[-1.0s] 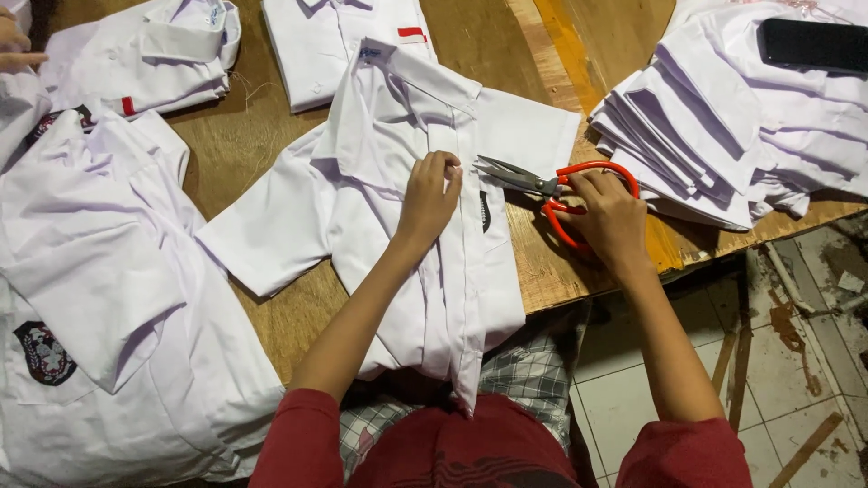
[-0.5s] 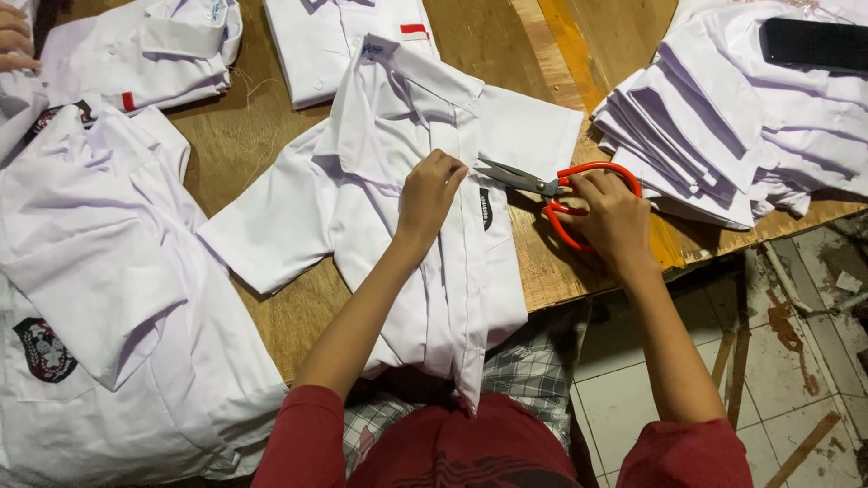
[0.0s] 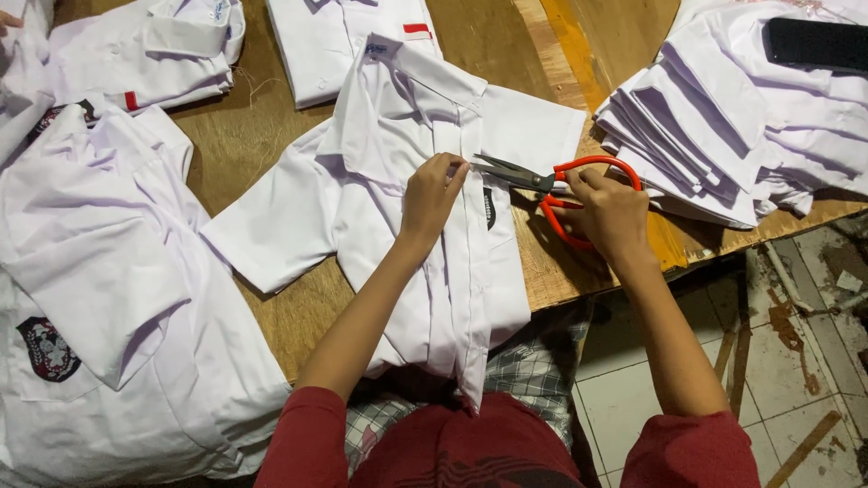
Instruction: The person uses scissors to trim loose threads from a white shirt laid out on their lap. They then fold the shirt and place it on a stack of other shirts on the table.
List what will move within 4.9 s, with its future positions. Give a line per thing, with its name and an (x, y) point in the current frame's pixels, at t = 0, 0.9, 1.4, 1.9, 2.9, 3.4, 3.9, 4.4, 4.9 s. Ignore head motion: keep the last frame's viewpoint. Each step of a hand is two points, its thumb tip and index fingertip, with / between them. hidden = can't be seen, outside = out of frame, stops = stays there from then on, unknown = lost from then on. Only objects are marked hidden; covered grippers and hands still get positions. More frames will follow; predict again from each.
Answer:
red-handled scissors: (551, 184) (544, 178) (541, 178) (533, 178) (552, 178) (566, 214) (579, 214) (567, 230) (559, 226)
left hand: (466, 165)/(462, 166) (473, 166)/(468, 167) (472, 165)/(466, 169) (471, 165)/(465, 166) (468, 160)/(464, 161) (482, 167)/(478, 170) (478, 163)/(475, 167) (482, 169)/(481, 171) (484, 172)/(483, 172)
right hand: (555, 213)/(568, 178) (556, 208)/(563, 174) (553, 207)/(560, 172) (540, 208)/(550, 172) (560, 207)/(571, 174) (586, 261)/(579, 214) (577, 244)/(597, 214) (571, 263)/(585, 227) (569, 256)/(578, 221)

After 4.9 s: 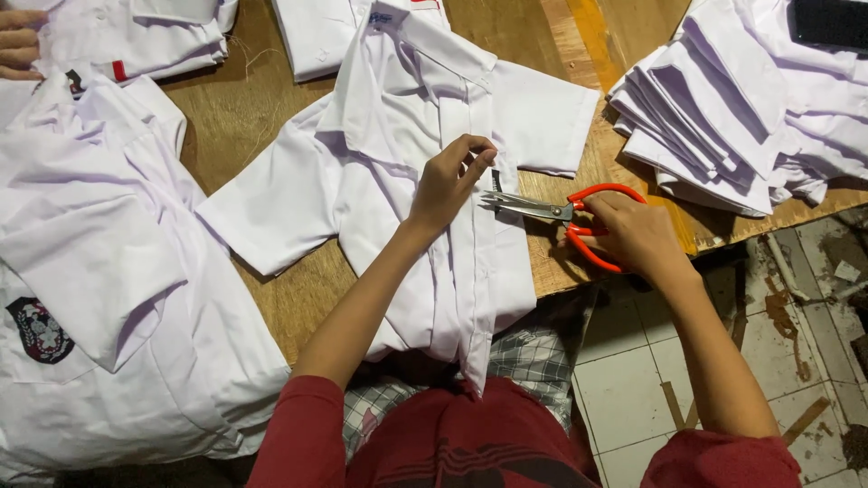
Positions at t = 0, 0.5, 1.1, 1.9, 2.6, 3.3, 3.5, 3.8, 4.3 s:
left hand: (493, 155)/(491, 155) (495, 156)/(494, 156) (497, 161)/(498, 160) (496, 160)/(497, 158) (494, 158)/(497, 157) (494, 157)/(496, 156) (493, 155)/(494, 155) (477, 168)/(477, 167) (341, 249)/(340, 264)
right hand: (576, 243)/(587, 207) (574, 244)/(584, 205) (579, 243)/(582, 206) (578, 241)/(582, 212) (580, 242)/(583, 211) (582, 244)/(588, 212) (586, 243)/(590, 213) (573, 243)/(582, 210) (558, 228)/(582, 207)

